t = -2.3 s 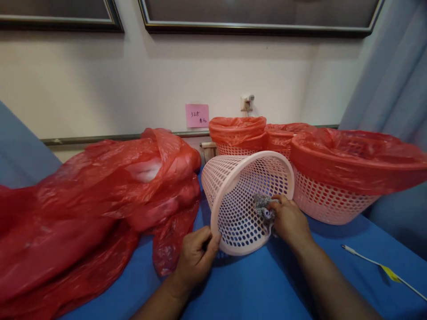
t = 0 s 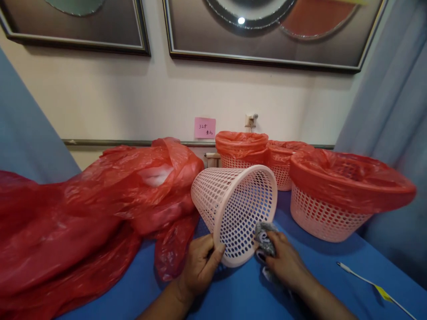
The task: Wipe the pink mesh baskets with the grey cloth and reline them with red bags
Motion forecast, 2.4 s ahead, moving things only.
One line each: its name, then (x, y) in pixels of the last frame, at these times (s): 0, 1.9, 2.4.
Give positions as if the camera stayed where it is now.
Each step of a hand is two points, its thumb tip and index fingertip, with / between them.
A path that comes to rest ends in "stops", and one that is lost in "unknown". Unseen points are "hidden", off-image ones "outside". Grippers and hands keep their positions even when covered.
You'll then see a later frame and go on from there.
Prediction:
pink mesh basket: (234, 212) (236, 188) (253, 196)
grey cloth: (266, 242) (287, 241) (290, 258)
left hand: (223, 247)/(221, 262) (197, 187)/(191, 203) (212, 170)/(207, 181)
right hand: (268, 257)/(260, 237) (288, 243)/(288, 230) (296, 263)/(291, 245)

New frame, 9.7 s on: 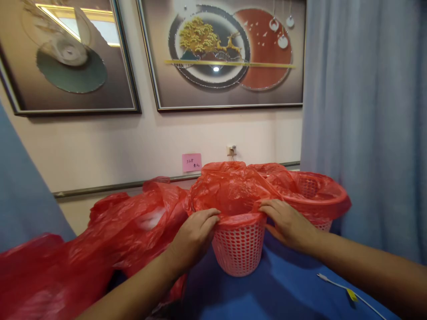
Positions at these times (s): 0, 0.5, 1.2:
red plastic liner bag: (232, 197) (234, 201) (232, 211)
left hand: (214, 227)/(221, 222) (209, 236)/(215, 235) (218, 259)/(220, 255)
right hand: (266, 221)/(257, 214) (275, 220)/(270, 223) (256, 235)/(250, 221)

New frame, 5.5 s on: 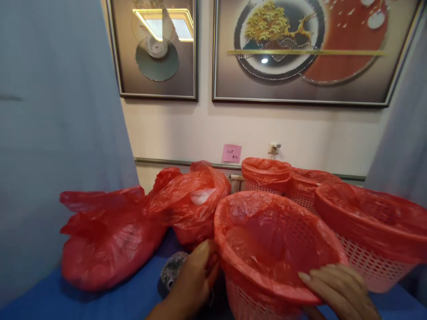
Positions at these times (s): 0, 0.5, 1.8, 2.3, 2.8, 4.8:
pink mesh basket: (274, 271) (265, 246) (286, 224) (284, 228) (264, 223) (255, 221)
red plastic liner bag: (275, 242) (260, 224) (285, 201) (287, 202) (267, 198) (256, 197)
left hand: (215, 258)/(220, 256) (238, 247)/(223, 212) (258, 236)/(254, 217) (243, 278)/(245, 270) (249, 260)/(238, 233) (235, 181)/(214, 163)

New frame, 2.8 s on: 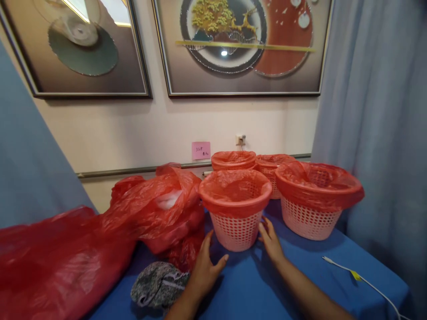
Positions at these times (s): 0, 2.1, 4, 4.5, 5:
pink mesh basket: (236, 215) (224, 216) (249, 233) (251, 235) (248, 237)
red plastic liner bag: (236, 191) (223, 193) (245, 209) (247, 207) (243, 200)
left hand: (225, 254)/(213, 231) (199, 182)/(176, 167) (250, 245)/(258, 232) (225, 244)/(227, 223) (220, 232)/(224, 224)
right hand: (261, 223)/(261, 216) (255, 176)/(263, 155) (281, 216)/(271, 211) (277, 190)/(281, 195) unknown

